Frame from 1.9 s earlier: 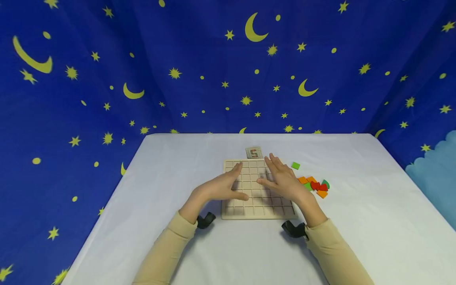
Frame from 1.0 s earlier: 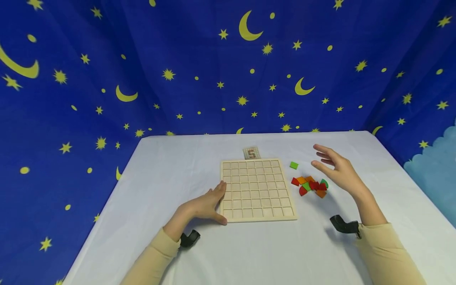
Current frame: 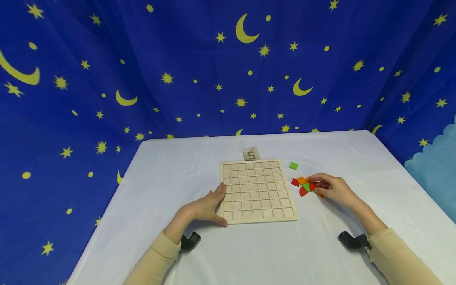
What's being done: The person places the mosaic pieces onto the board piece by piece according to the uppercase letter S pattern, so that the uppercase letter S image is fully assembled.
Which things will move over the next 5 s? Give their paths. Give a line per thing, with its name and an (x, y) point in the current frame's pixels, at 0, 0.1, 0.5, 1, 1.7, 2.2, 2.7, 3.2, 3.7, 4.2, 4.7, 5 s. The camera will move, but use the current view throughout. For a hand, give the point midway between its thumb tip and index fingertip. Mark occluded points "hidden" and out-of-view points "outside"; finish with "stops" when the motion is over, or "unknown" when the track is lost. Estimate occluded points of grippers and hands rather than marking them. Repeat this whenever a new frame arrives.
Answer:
red quarter-circle tile: (312, 186) (312, 186) (311, 185) (310, 185) (294, 161) (270, 158) (262, 162) (259, 168) (259, 171) stops
right hand: (311, 185) (310, 184) (308, 184) (307, 186) (293, 159) (269, 157) (260, 160) (256, 168) (256, 170) (265, 152) (300, 152) (309, 160)

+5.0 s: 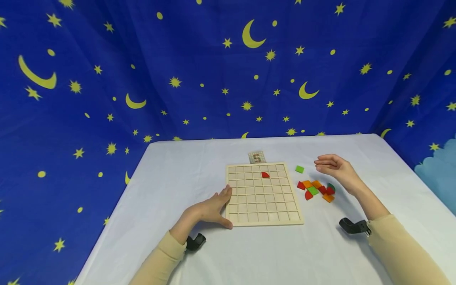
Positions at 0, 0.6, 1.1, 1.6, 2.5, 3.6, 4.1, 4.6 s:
orange square tile: (307, 184) (307, 184) (306, 181) (305, 180) (277, 162) (258, 168) (257, 174) (257, 175)
right hand: (315, 163) (305, 181) (304, 178) (305, 178) (277, 160) (257, 167) (256, 172) (256, 173)

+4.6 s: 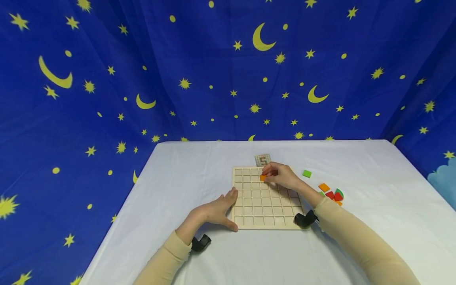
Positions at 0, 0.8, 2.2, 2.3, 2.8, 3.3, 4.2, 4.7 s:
red quarter-circle tile: (308, 190) (308, 190) (306, 186) (306, 187) (307, 186) (306, 183) (270, 164) (260, 165)
right hand: (262, 176) (279, 158) (304, 184) (304, 183) (304, 184) (305, 180) (269, 163) (259, 164)

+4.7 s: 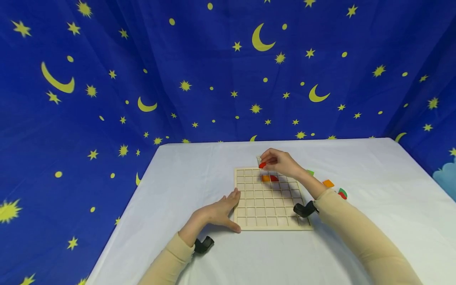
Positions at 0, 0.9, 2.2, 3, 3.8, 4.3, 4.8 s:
red quarter-circle tile: (262, 165) (257, 177) stops
right hand: (260, 164) (255, 175) (255, 175) (261, 158) (307, 153) (311, 163) (308, 171)

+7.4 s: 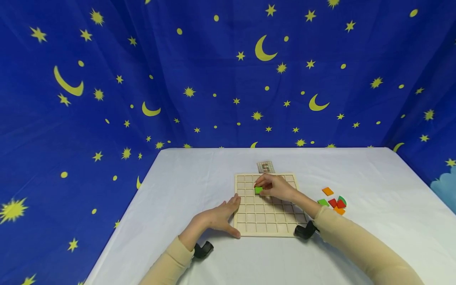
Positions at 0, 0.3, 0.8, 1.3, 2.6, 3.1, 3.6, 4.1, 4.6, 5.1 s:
red quarter-circle tile: (319, 208) (319, 208) (319, 208) (319, 208) (318, 208) (319, 205) (317, 205) (316, 200) (301, 174) (273, 174)
right hand: (256, 189) (256, 189) (257, 182) (284, 168) (317, 205) (315, 205) (315, 205) (315, 199) (301, 175) (273, 175)

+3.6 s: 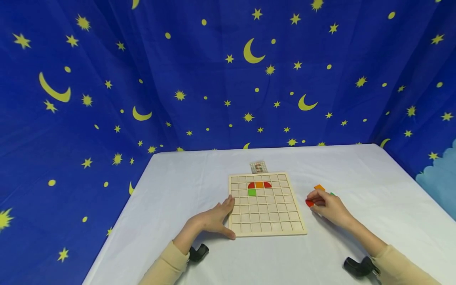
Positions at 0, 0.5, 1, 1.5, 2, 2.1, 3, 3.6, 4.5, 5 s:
red quarter-circle tile: (310, 203) (308, 197) (293, 172) (265, 174) (256, 185) (255, 188) (252, 199) stops
right hand: (308, 203) (307, 197) (293, 174) (265, 175) (254, 183) (253, 186) (249, 200) (248, 196) (274, 176) (306, 171)

